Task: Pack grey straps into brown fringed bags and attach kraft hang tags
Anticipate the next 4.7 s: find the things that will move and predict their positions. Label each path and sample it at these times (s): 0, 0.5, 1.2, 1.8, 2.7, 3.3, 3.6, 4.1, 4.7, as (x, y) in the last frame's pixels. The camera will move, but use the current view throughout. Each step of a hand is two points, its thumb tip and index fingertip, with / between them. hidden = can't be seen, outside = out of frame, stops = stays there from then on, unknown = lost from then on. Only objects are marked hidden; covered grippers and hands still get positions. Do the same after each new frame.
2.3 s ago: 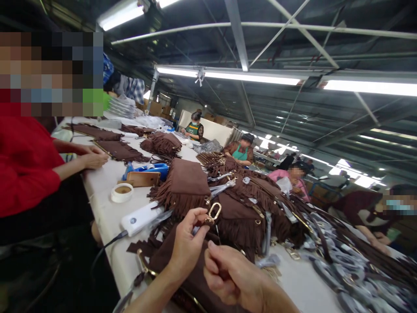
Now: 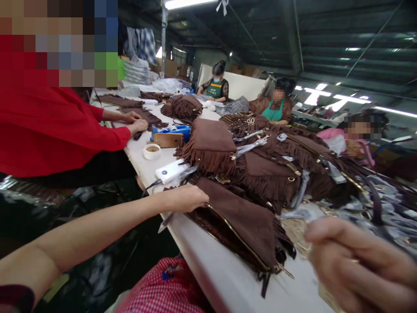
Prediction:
brown fringed bag: (235, 224) (235, 214) (225, 208) (228, 212) (226, 212) (224, 210) (223, 209) (219, 207) (215, 201)
coiled grey strap with gold clasp: hidden (220, 225) (258, 308) outside outside outside outside outside (262, 278)
left hand: (204, 207)/(205, 209) (209, 195)/(205, 200) (234, 231)/(232, 233) (244, 227)/(255, 230) (254, 230)/(262, 239) (252, 230)/(261, 241) (253, 231)/(260, 240) (255, 225)/(269, 223) (259, 198)/(263, 202)

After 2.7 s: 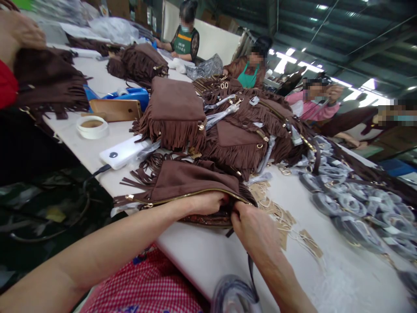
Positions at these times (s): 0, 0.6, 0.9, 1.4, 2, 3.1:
brown fringed bag: (195, 190) (193, 188) (193, 187) (186, 186) (179, 183) (178, 168)
coiled grey strap with gold clasp: (233, 296) (234, 293) (233, 290) (229, 291) (227, 253) hidden
left hand: (223, 202)/(230, 208) (221, 203)/(229, 211) (222, 203)/(228, 209) (223, 199)/(236, 194) (226, 172)/(230, 176) (240, 185)/(234, 185)
right hand: (239, 211)/(236, 216) (235, 209)/(233, 213) (234, 209)/(230, 212) (233, 207)/(233, 208) (247, 166)/(241, 172) (258, 151)/(244, 156)

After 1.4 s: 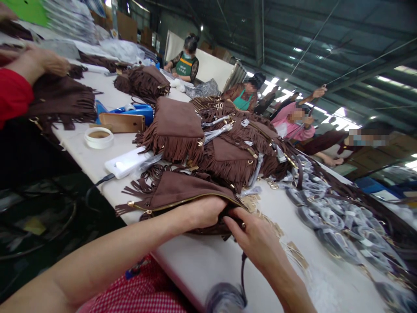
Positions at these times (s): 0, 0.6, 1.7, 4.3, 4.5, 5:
brown fringed bag: (186, 197) (180, 192) (181, 179) (175, 177) (175, 175) (176, 187)
coiled grey strap with gold clasp: (224, 299) (224, 259) hidden hidden hidden hidden
left hand: (219, 209)/(231, 205) (223, 184)/(226, 188) (235, 196)/(230, 196) (226, 181)/(216, 178) (228, 180)/(216, 178) (224, 180)/(219, 184)
right hand: (229, 217)/(228, 218) (240, 179)/(236, 184) (249, 167)/(238, 171) unknown

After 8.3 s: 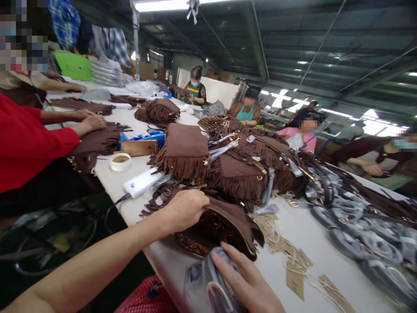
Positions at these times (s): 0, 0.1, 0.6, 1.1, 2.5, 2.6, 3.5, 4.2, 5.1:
brown fringed bag: (212, 222) (215, 221) (202, 217) (204, 213) (197, 219) (192, 219) (198, 213) (195, 206) (189, 205)
left hand: (202, 207)/(203, 213) (208, 208)/(208, 216) (197, 220)/(205, 222) (210, 237)/(212, 229) (153, 222)/(163, 221) (153, 223)/(163, 221) (153, 218)/(148, 227) (155, 206)/(148, 218) (195, 229)/(212, 230)

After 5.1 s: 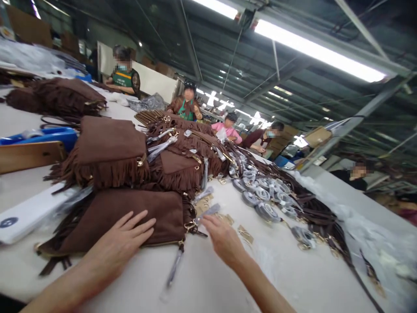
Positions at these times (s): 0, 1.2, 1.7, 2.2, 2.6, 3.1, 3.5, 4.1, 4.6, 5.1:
brown fringed bag: (124, 219) (120, 221) (120, 221) (120, 221) (120, 221) (124, 220) (131, 217) stops
kraft hang tag with string: hidden (247, 227) (262, 210) (302, 252) (220, 246) (207, 241) (206, 243) (205, 243) stops
left hand: (136, 243)/(157, 234) (199, 223)/(206, 224) (244, 233)/(245, 234) (243, 228)/(234, 228) (222, 228)/(219, 231) (197, 217)/(195, 226) (183, 226)/(193, 232) (200, 224)/(198, 229) (201, 221)/(191, 229) (196, 226)/(193, 230)
right hand: (212, 229)/(200, 222) (253, 230)/(248, 229) (266, 213)/(261, 218) (312, 259)/(303, 257) (238, 231)/(226, 222) (211, 220)/(213, 228) (202, 225)/(204, 234) (200, 229)/(201, 233) (202, 225)/(201, 230) (199, 226)/(196, 232)

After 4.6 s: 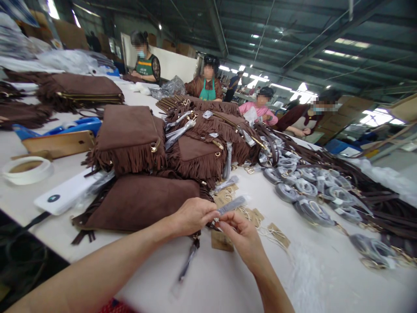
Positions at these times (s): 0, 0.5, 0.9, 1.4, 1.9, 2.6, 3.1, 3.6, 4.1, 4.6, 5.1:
kraft hang tag with string: (222, 240) (219, 241) (218, 240) (215, 239) (212, 238) (209, 236) (208, 236) (207, 234) (209, 231) (209, 228) (217, 223)
left hand: (219, 214)/(207, 223) (212, 219)/(208, 223) (197, 221)/(198, 222) (197, 220)/(198, 222) (200, 217)/(200, 222) (208, 207)/(208, 212) (203, 216)/(205, 221) (205, 214)/(206, 215) (202, 211)/(204, 207) (203, 208)/(203, 204) (205, 213)/(211, 212)
right hand: (219, 220)/(218, 224) (215, 220)/(213, 225) (216, 228)/(214, 235) (210, 225)/(208, 232) (209, 225)/(207, 228) (208, 215)/(206, 221) (210, 212)/(209, 220) (210, 215)/(210, 224) (217, 228)/(218, 222) (219, 225)/(211, 231) (218, 225)/(218, 229)

